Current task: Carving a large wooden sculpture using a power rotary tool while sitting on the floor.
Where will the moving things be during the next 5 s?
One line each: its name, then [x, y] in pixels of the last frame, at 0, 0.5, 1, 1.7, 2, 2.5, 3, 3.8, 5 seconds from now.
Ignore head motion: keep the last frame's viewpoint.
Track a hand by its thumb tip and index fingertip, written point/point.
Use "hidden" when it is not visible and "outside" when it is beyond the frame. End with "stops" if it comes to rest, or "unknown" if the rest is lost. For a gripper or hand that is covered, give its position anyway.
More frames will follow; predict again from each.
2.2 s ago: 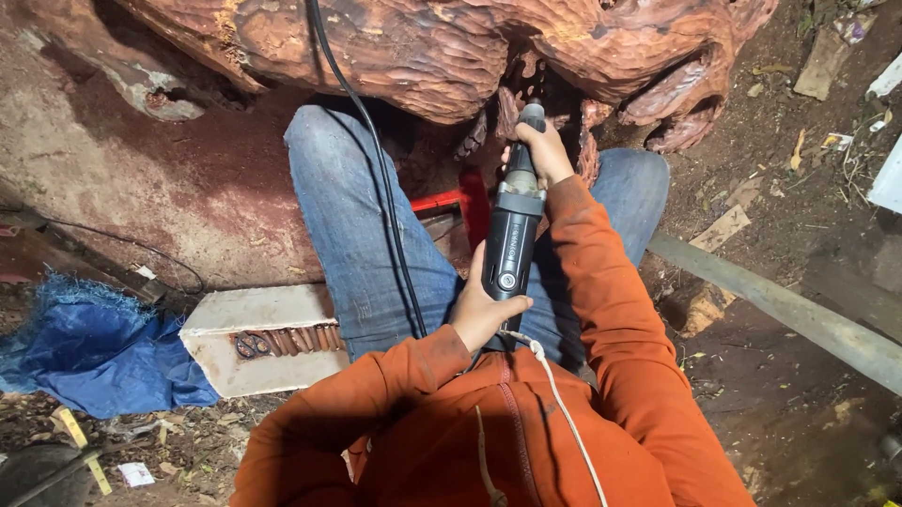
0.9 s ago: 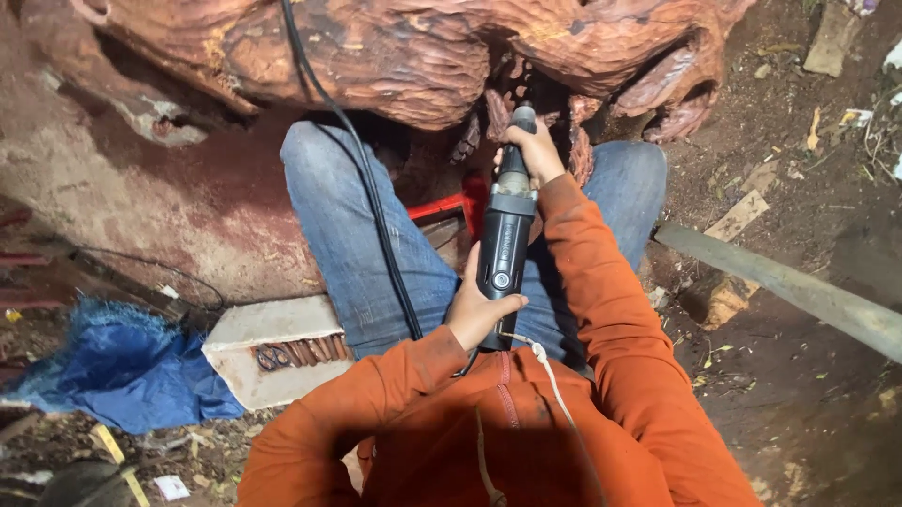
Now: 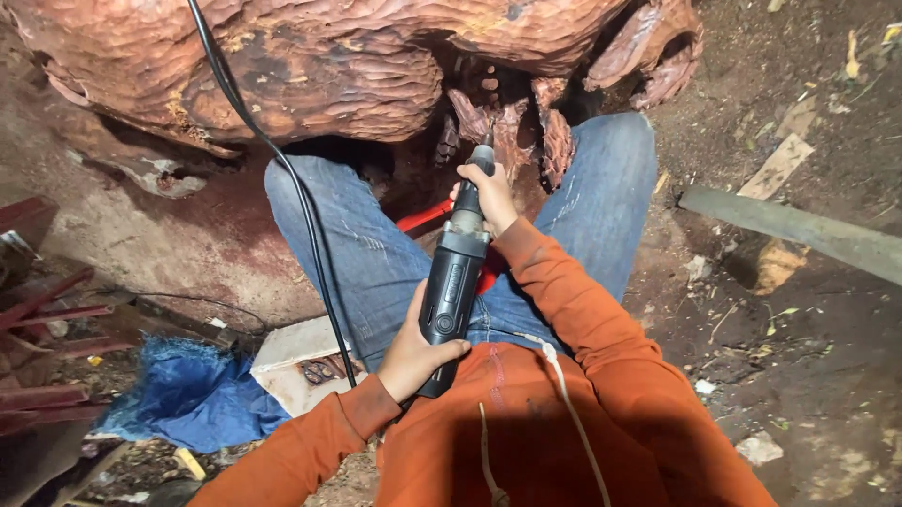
black and grey electric die grinder: [462, 251] [437, 216] [439, 201] [439, 200] [442, 204] [446, 210] [440, 252] [448, 267] [448, 250]
left hand: [482, 341]/[436, 274] [440, 319]/[397, 236] [456, 302]/[408, 217] [463, 302]/[410, 216] [461, 305]/[411, 219] [465, 314]/[417, 227] [428, 356]/[400, 273] [440, 361]/[410, 296] [452, 332]/[415, 282]
right hand: [462, 165]/[476, 167] [451, 139]/[448, 147] [445, 127]/[441, 136] [443, 127]/[440, 138] [449, 131]/[446, 142] [451, 138]/[447, 147] [456, 176]/[452, 170] [461, 179]/[468, 181] [439, 164]/[459, 150]

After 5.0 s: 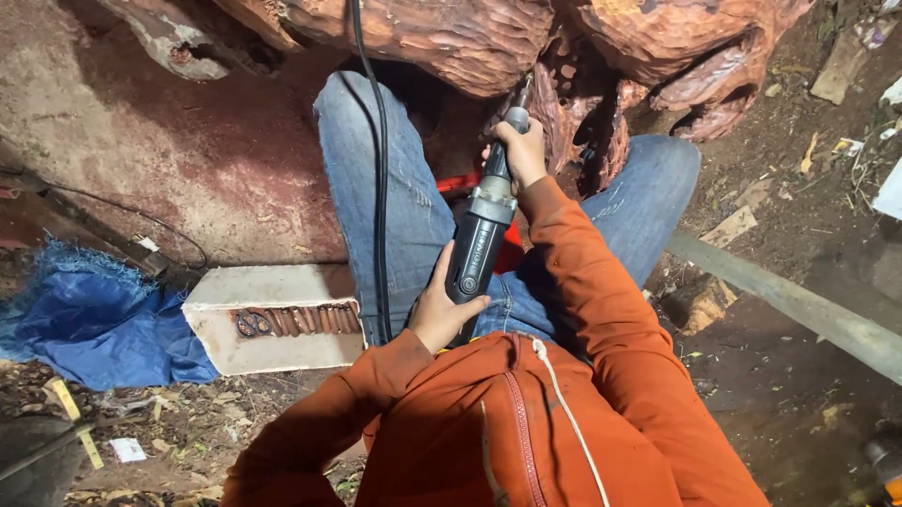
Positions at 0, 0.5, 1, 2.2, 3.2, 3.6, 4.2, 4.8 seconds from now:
right hand: [496, 127]/[515, 120] [497, 129]/[523, 118] [506, 120]/[511, 126] [499, 133]/[522, 122] [498, 129]/[529, 113] [499, 137]/[532, 115] [515, 129]/[539, 116] [505, 119]/[525, 108]

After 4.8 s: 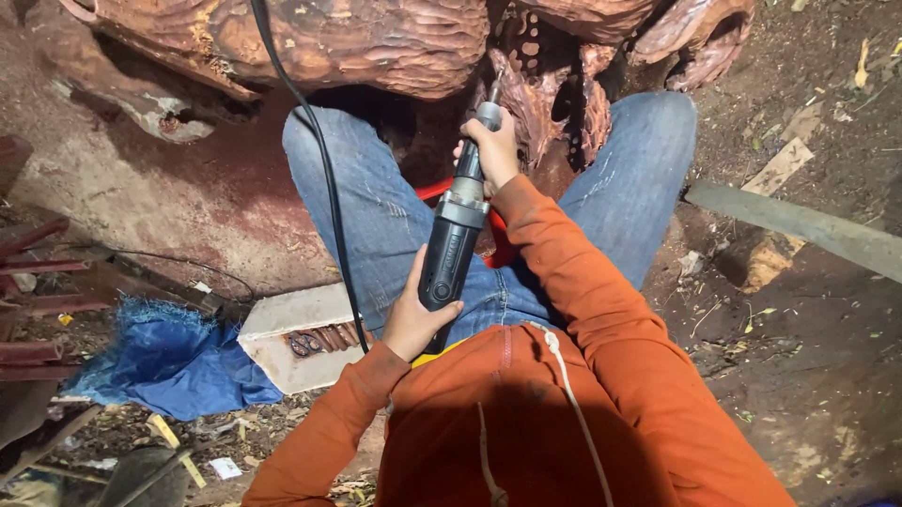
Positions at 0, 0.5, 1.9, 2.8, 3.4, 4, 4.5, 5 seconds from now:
black and grey electric die grinder: [459, 217] [452, 215] [449, 227] [445, 226] [447, 226] [449, 238] [447, 241] [441, 235]
left hand: [468, 301]/[427, 242] [467, 302]/[425, 241] [456, 305]/[416, 242] [457, 304]/[413, 242] [456, 305]/[414, 242] [450, 316]/[413, 249] [442, 320]/[412, 252] [440, 315]/[404, 250]
right hand: [465, 125]/[489, 107] [454, 128]/[487, 110] [464, 140]/[478, 129] [454, 137]/[470, 126] [460, 137]/[474, 129] [468, 153]/[482, 149] [471, 159]/[483, 156] [461, 153]/[473, 149]

